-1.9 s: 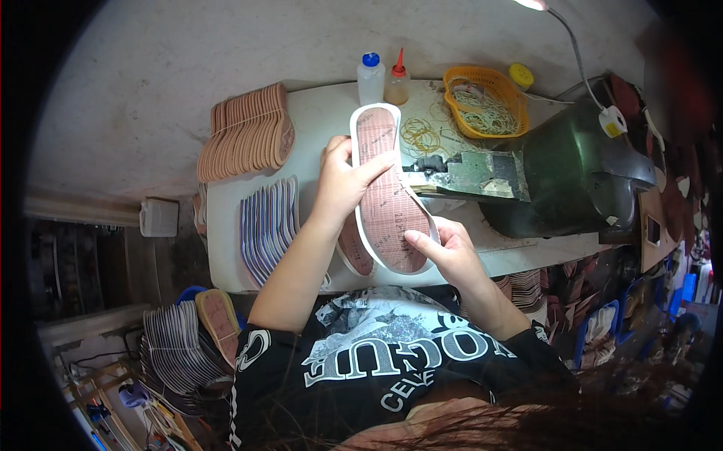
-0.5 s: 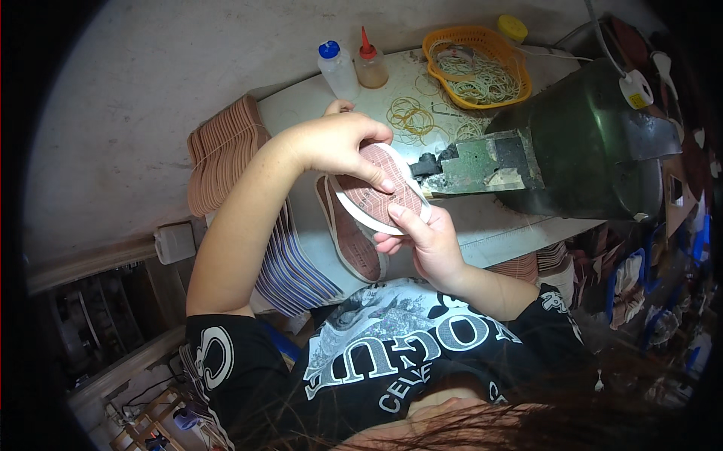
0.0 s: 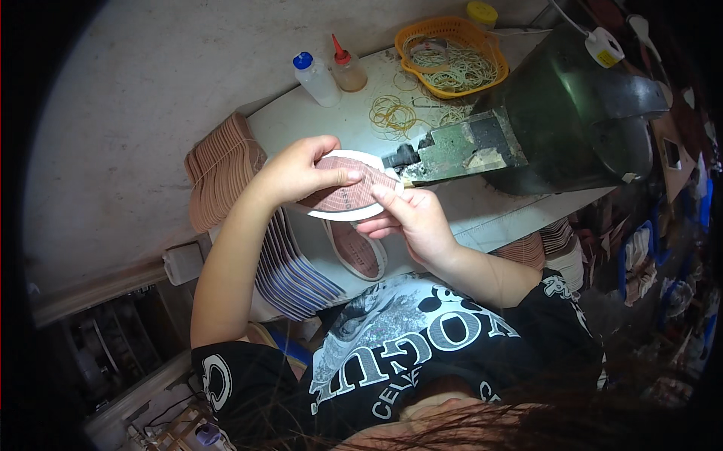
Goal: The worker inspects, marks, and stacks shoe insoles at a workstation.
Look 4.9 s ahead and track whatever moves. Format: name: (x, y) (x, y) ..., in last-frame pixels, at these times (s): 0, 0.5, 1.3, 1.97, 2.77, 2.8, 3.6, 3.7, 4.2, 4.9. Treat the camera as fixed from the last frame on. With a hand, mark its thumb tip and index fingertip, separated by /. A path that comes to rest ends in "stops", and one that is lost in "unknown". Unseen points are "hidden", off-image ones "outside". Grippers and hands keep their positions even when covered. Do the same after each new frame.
pink insole with white edging: (333, 187) (362, 221) (377, 197) (364, 167) (336, 216) (336, 218) (408, 213) (405, 206) (338, 228) (343, 226)
left hand: (359, 181)/(337, 173) (373, 184)/(355, 209) (369, 171)/(352, 190) (358, 135)/(323, 82) (370, 185)/(353, 194) (371, 185)/(355, 194) (381, 164)/(354, 212) (379, 155)/(347, 199) (289, 195)/(309, 212) (339, 253)/(338, 253)
right hand: (380, 189)/(363, 201) (385, 212)/(374, 212) (401, 282)/(395, 279) (382, 211)/(369, 220) (390, 187)/(370, 201) (391, 185)/(370, 200) (436, 222)/(423, 233) (431, 211)/(417, 224) (349, 255)/(346, 261) (360, 255)/(366, 250)

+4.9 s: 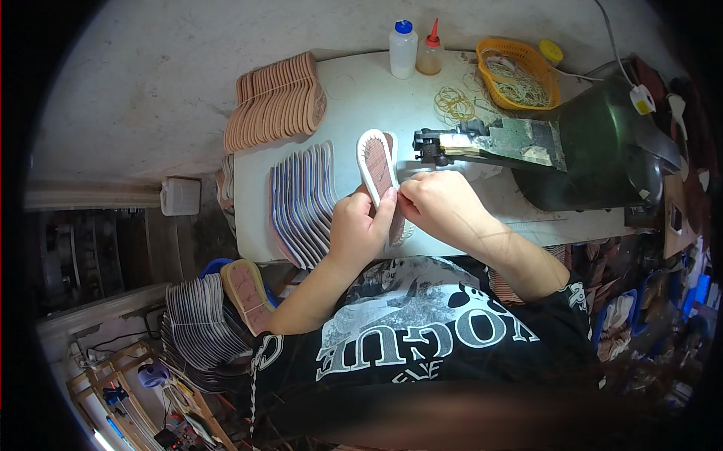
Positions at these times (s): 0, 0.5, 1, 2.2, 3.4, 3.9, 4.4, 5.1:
pink insole with white edging: (382, 186) (406, 181) (432, 172) (416, 168) (379, 200) stops
pink insole with white edging: hidden hidden hidden hidden (339, 199) (338, 195) (358, 189) (413, 157)
left hand: (393, 194)/(387, 197) (401, 166)/(392, 148) (445, 179)/(429, 162) (423, 175)/(410, 156) (323, 174)/(305, 161) (337, 214)/(322, 190) (334, 205)/(315, 183) (423, 160)/(418, 147)
right hand: (408, 205)/(414, 203) (440, 220)/(452, 181) (458, 195)/(462, 192) (447, 185)/(455, 187) (397, 210)/(422, 220) (353, 228)/(361, 226) (375, 214)/(382, 220) (432, 191)/(433, 199)

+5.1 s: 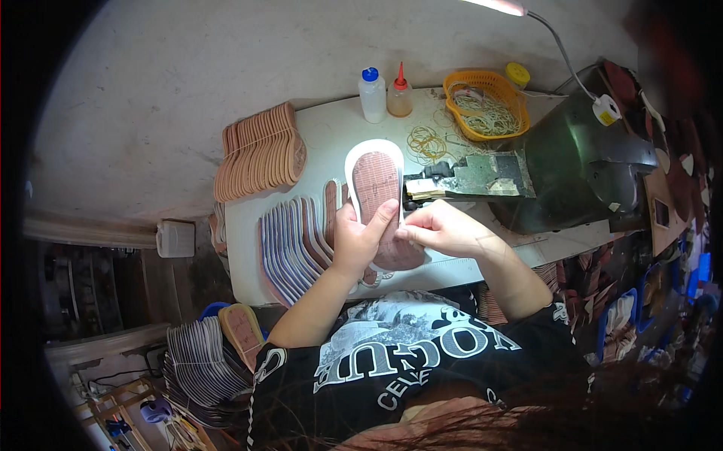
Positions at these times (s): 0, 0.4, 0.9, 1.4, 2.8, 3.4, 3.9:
pink insole with white edging: (382, 205) (399, 195) (414, 188) (402, 179) (422, 236) (419, 213) (415, 182)
left hand: (392, 208)/(387, 194) (398, 164)/(393, 157) (409, 154)/(399, 153) (415, 157)/(407, 132) (418, 195)/(410, 220) (408, 181)/(398, 193) (400, 145)/(366, 129)
right hand: (402, 236)/(405, 242) (418, 237)/(405, 230) (422, 245)/(413, 244) (409, 222)/(393, 232) (428, 235)/(422, 226) (426, 274)/(419, 269) (423, 225)/(407, 229)

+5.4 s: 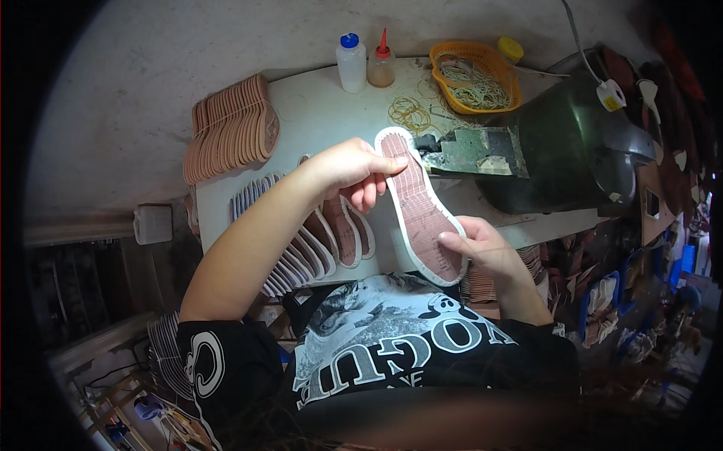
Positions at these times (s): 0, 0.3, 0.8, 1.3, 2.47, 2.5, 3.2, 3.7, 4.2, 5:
pink insole with white edging: (417, 206) (409, 180) (326, 200) (319, 192) stops
pink insole with white edging: hidden hidden (306, 229) (305, 226) (378, 188) (378, 187) (377, 181) (391, 175) (389, 166) (365, 153)
left hand: (405, 163)/(383, 191) (398, 132)/(370, 159) (294, 195)/(273, 175) (306, 233)/(287, 216) (397, 192)/(373, 165) (401, 191)/(373, 159) (397, 177)/(373, 146) (390, 131)/(377, 126) (383, 118)/(369, 120) (383, 157)/(363, 138)
right hand: (443, 236)/(428, 235) (434, 200)/(417, 205) (351, 223)/(346, 198) (324, 247)/(332, 241) (390, 219)/(396, 224) (389, 219)/(394, 223) (389, 209)/(386, 210) (418, 224)/(406, 222) (399, 226)/(385, 232) (402, 171)/(377, 184)

